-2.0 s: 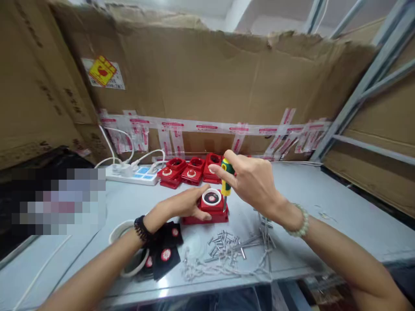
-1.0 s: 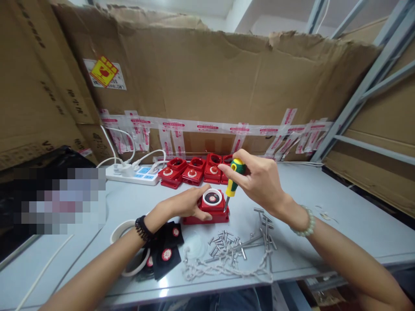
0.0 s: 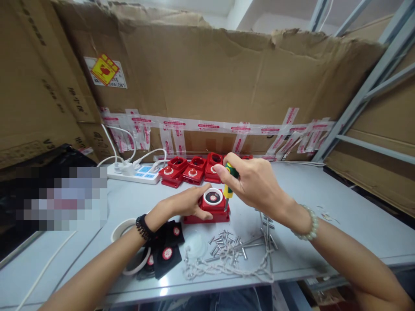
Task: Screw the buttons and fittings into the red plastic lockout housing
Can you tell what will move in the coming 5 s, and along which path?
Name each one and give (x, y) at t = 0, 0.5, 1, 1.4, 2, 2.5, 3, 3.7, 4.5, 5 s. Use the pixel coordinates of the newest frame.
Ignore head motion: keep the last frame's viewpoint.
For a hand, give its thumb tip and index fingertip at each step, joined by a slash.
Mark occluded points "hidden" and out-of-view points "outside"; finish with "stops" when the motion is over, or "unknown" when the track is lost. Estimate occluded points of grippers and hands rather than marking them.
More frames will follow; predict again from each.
right hand: (217, 168)/(225, 170) (212, 168)/(229, 171) (226, 177)/(219, 168) (228, 174)/(217, 154) (230, 171)/(217, 162) (224, 173)/(212, 160) (216, 170)/(216, 165) (216, 173)/(218, 163) (220, 167)/(216, 155) (223, 175)/(214, 163)

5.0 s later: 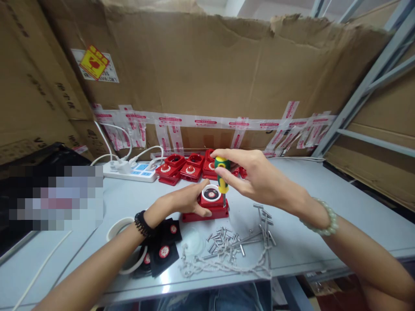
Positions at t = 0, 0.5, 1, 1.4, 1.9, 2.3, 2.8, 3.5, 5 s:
green and yellow screwdriver: (222, 179) (238, 177) (230, 176) (230, 179) (229, 177) (227, 179) (226, 180) (219, 179) (248, 169)
right hand: (218, 171)/(210, 159) (234, 160)/(241, 162) (223, 158)/(228, 161) (225, 167)/(221, 159) (217, 161)/(231, 160) (216, 163)/(222, 162) (213, 166)/(219, 163) (215, 162)/(203, 152) (244, 152)/(254, 157)

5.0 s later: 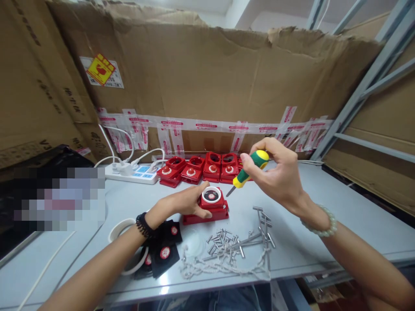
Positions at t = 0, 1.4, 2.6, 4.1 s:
green and yellow screwdriver: (246, 172) (243, 203) (238, 179) (232, 180)
right hand: (243, 156)/(252, 160) (227, 220)/(216, 199) (236, 161)/(240, 169) (221, 167)/(228, 174)

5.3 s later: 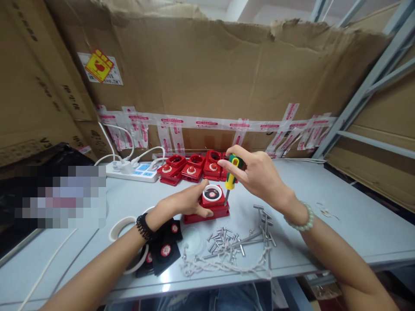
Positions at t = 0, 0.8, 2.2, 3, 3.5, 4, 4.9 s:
green and yellow screwdriver: (231, 177) (227, 179) (228, 181) (222, 187) (223, 186) (228, 181) (229, 179)
right hand: (224, 161)/(226, 158) (222, 161)/(217, 158) (219, 173)/(217, 160) (218, 177)/(204, 167) (218, 177)/(209, 167) (225, 169)/(209, 156) (225, 163)/(219, 152)

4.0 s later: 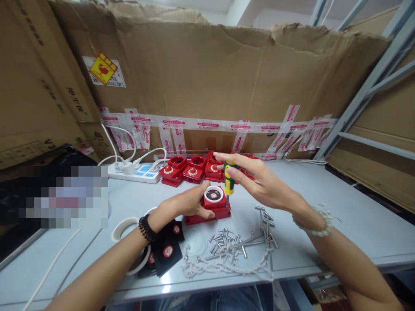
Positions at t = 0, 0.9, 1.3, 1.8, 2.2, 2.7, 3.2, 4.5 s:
red lockout housing with white ring: (209, 208) (208, 208) (208, 208) (208, 209) (208, 208) (209, 208) (208, 209) (204, 199)
left hand: (212, 216)/(216, 192) (212, 216)/(212, 196) (213, 217)/(212, 196) (213, 217)/(215, 193) (212, 216)/(213, 196) (212, 217)/(212, 196) (212, 216)/(217, 192) (199, 190)/(200, 182)
right hand: (227, 171)/(212, 157) (227, 165)/(221, 153) (229, 162)/(229, 158) (226, 162)/(233, 163) (222, 166)/(231, 164) (225, 161)/(227, 165) (221, 181)/(216, 173) (227, 180)/(227, 181)

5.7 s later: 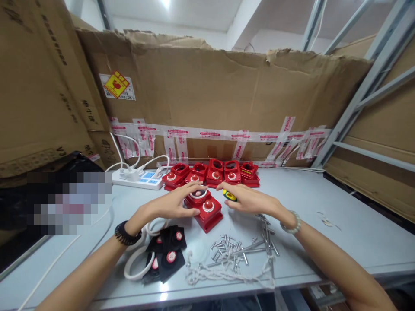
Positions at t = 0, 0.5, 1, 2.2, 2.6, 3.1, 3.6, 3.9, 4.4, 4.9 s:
green and yellow screwdriver: (230, 196) (245, 190) (241, 192) (240, 199) (243, 186) (240, 179) (239, 180) (238, 181) (220, 178) (216, 178)
left hand: (199, 212)/(207, 189) (205, 219)/(208, 194) (208, 221)/(211, 203) (208, 220)/(210, 203) (207, 221)/(211, 195) (207, 222)/(208, 194) (207, 222)/(209, 194) (207, 222)/(208, 195) (208, 223)/(209, 201) (207, 223)/(210, 205)
right hand: (227, 203)/(216, 192) (239, 184)/(241, 176) (236, 187)/(241, 182) (235, 185)/(241, 183) (243, 172)/(248, 172) (244, 167)/(249, 168) (241, 168)/(247, 170) (240, 169)/(245, 170) (214, 169)/(213, 163) (207, 168)/(212, 169)

